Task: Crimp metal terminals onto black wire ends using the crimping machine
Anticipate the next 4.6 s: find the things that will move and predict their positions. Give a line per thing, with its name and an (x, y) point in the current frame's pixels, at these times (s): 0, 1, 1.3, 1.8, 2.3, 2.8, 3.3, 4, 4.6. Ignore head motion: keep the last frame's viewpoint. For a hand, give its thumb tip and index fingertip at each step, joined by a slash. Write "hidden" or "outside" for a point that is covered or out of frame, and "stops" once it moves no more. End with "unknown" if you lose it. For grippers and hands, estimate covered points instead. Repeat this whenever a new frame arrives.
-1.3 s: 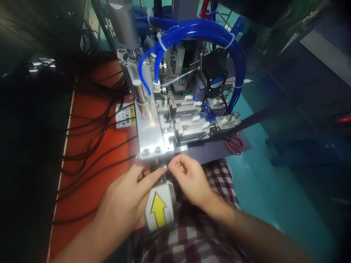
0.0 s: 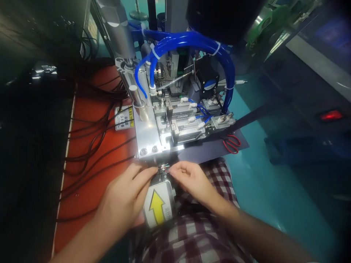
black cable with stripped end: (82, 217) (85, 215) (86, 214) (82, 215) (80, 216) (71, 224) (75, 227) (120, 188) (123, 182)
left hand: (147, 177)/(155, 172) (149, 179)/(158, 171) (149, 180)/(159, 169) (147, 178)/(155, 172) (142, 179)/(155, 172) (140, 180)/(155, 171) (144, 181)/(158, 172) (111, 197)/(113, 193) (92, 202)/(116, 186)
right hand: (167, 170)/(170, 175) (168, 168)/(172, 171) (167, 164)/(170, 170) (167, 159)/(171, 171) (167, 162)/(170, 172) (171, 157)/(169, 170) (167, 161)/(171, 173) (165, 163)/(172, 173) (180, 162)/(181, 172)

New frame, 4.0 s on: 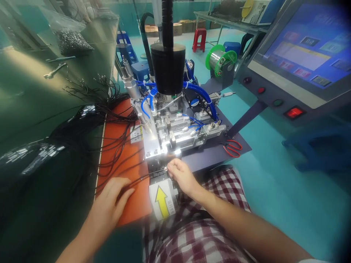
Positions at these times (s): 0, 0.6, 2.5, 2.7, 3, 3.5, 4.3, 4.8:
black cable with stripped end: hidden hidden (42, 256) (84, 215) (141, 192) (109, 192) stops
left hand: (129, 189)/(130, 187) (116, 194)/(132, 184) outside (90, 225)/(105, 211) (136, 193)/(142, 190) (161, 186)/(166, 188) (164, 177)/(161, 180) (165, 180)/(162, 182)
right hand: (166, 164)/(173, 172) (178, 162)/(181, 172) unknown

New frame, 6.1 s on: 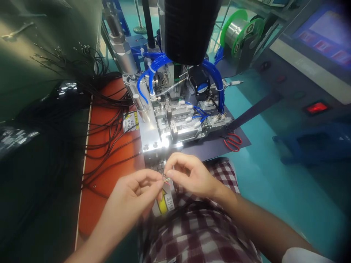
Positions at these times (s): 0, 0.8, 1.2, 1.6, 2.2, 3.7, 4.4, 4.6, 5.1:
black cable with stripped end: (99, 193) (99, 193) (101, 192) (105, 190) (107, 190) (107, 188) (105, 189) stops
left hand: (168, 181)/(163, 185) (164, 176)/(159, 178) (157, 170)/(159, 169) (154, 171)/(162, 166) stops
right hand: (168, 173)/(168, 175) (164, 173)/(168, 176) (168, 162)/(172, 166) (167, 161)/(171, 164) (168, 161)/(171, 164) stops

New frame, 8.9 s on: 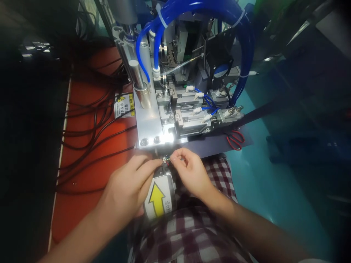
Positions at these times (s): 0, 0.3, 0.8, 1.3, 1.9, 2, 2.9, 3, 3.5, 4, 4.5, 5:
black cable with stripped end: (83, 192) (84, 192) (84, 192) (83, 193) (82, 193) (82, 193) (80, 194) (79, 194) (79, 194) (70, 199) (135, 172) (136, 169)
left hand: (150, 169)/(159, 163) (151, 169)/(160, 164) (151, 169)/(160, 163) (150, 169)/(161, 163) (151, 169)/(160, 163) (150, 169)/(160, 163) (147, 171)/(159, 163) (147, 172)/(159, 163) (145, 169)/(158, 164) (140, 172)/(153, 164) (124, 178)/(130, 173) (123, 178)/(130, 173)

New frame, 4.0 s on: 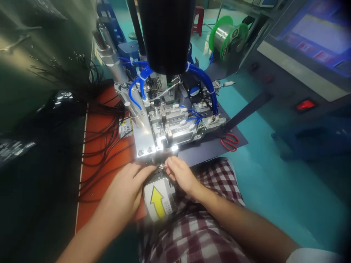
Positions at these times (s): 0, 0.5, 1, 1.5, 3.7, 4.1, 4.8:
black cable with stripped end: (92, 201) (138, 179) (139, 177) (140, 176) hidden hidden hidden
black cable with stripped end: hidden hidden hidden hidden (22, 219) outside (132, 225)
left hand: (141, 178)/(152, 171) (130, 185)/(134, 181) (129, 185)/(135, 180) (125, 187)/(136, 179) (23, 232)/(16, 225) outside (122, 233)/(132, 200)

